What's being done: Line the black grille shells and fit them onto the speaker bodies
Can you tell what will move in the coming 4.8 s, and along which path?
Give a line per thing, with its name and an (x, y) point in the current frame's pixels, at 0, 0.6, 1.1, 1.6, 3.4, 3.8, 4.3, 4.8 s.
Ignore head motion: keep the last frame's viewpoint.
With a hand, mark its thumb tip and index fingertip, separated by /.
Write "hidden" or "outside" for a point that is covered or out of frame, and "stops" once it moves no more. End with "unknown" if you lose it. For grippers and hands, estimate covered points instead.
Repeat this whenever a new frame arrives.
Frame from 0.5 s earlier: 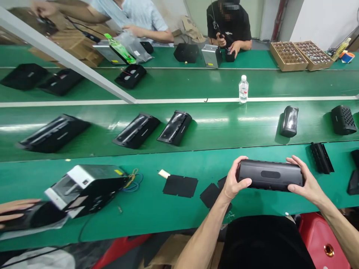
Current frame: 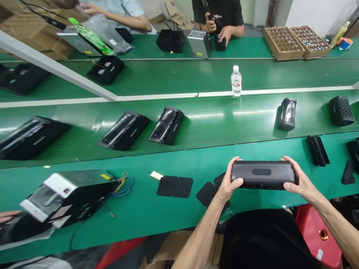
black speaker body with grille: (264, 175) (258, 180) (259, 179) (260, 179) (276, 112) stops
black perforated grille shell: (318, 150) (318, 150) (318, 150) (318, 150) (318, 150) (305, 149) (270, 155) (270, 155)
left hand: (241, 179)/(238, 159) (237, 186)/(234, 163) (239, 172)/(240, 166) (239, 183)/(235, 164) (232, 173)/(232, 175) (224, 180)/(225, 181) (217, 188)/(211, 184) (219, 187)/(210, 182)
right hand: (285, 185)/(284, 159) (281, 191)/(282, 163) (278, 170)/(274, 164) (279, 182)/(279, 161) (325, 152)/(328, 157) (305, 165)/(304, 163) (228, 186)/(233, 188) (237, 173)/(240, 177)

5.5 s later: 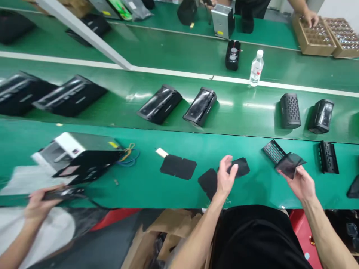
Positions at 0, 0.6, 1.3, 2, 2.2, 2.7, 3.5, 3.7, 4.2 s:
black perforated grille shell: (275, 152) (275, 152) (276, 160) (282, 174) (281, 176) stops
black fabric liner: (291, 164) (273, 160) (270, 164) (274, 178) (274, 179) stops
left hand: (233, 165)/(230, 158) (271, 155)/(269, 156) (269, 148)/(266, 148) (265, 162)/(258, 160) (264, 164)/(258, 162) (263, 164)/(257, 162) (262, 170)/(258, 160) stops
right hand: (295, 168)/(292, 163) (282, 163)/(283, 168) (286, 163)/(286, 165) (295, 172)/(290, 171) (294, 174)/(290, 173) (297, 175)/(291, 172) (295, 182)/(293, 169) stops

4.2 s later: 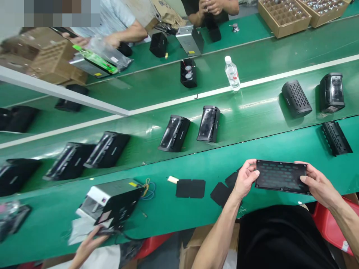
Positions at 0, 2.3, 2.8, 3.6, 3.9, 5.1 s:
black speaker body: (332, 93) hidden (281, 178) (270, 168) (266, 164) hidden
black perforated grille shell: (282, 176) (272, 160) (261, 185) (270, 168) (268, 164) hidden
black fabric liner: (282, 177) (271, 159) (262, 184) hidden hidden hidden
left hand: (260, 172)/(257, 162) (248, 153)/(282, 150) (250, 182)/(273, 157) (252, 169)/(265, 142) (252, 167)/(260, 138) unknown

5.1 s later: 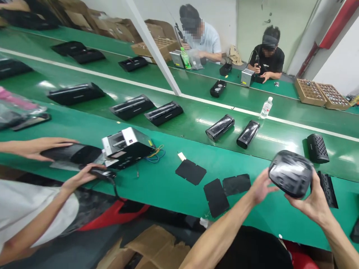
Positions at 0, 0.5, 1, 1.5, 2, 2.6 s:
black speaker body: hidden (282, 179) (283, 176) (280, 177) (273, 187) (283, 163)
black perforated grille shell: hidden (281, 190) (283, 184) (279, 184) (274, 186) (284, 161)

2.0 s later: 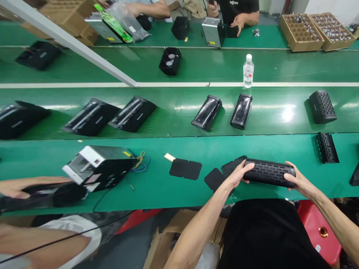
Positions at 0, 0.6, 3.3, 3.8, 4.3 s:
black speaker body: (269, 173) (274, 153) hidden hidden (299, 112)
black perforated grille shell: (269, 173) (276, 150) hidden hidden (301, 111)
black fabric liner: (233, 167) (233, 167) (228, 196) (216, 225) (238, 244)
left hand: (254, 165)/(253, 162) (254, 152)/(247, 144) (232, 187)/(230, 188) (213, 221)/(216, 216) unknown
right hand: (283, 174)/(284, 163) (284, 154)/(281, 153) unknown

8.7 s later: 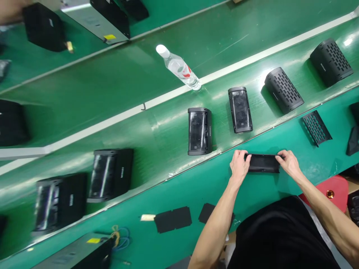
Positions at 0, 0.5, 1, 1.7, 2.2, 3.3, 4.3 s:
black perforated grille shell: (263, 163) (272, 178) (282, 205) (283, 204) (283, 201) (256, 185) (233, 209)
black fabric liner: (263, 163) (271, 177) (280, 201) (281, 200) (281, 198) (257, 182) (235, 205)
left hand: (249, 156)/(249, 154) (254, 176)/(248, 164) (255, 196)/(252, 181) (257, 197)/(253, 182) (255, 197)/(252, 178) (231, 193)/(251, 173) (202, 201)/(240, 186)
right hand: (275, 156)/(278, 156) (288, 171)/(287, 165) (302, 194)/(299, 183) (302, 191)/(300, 181) (305, 189)/(302, 179) (287, 187)/(282, 179) unknown

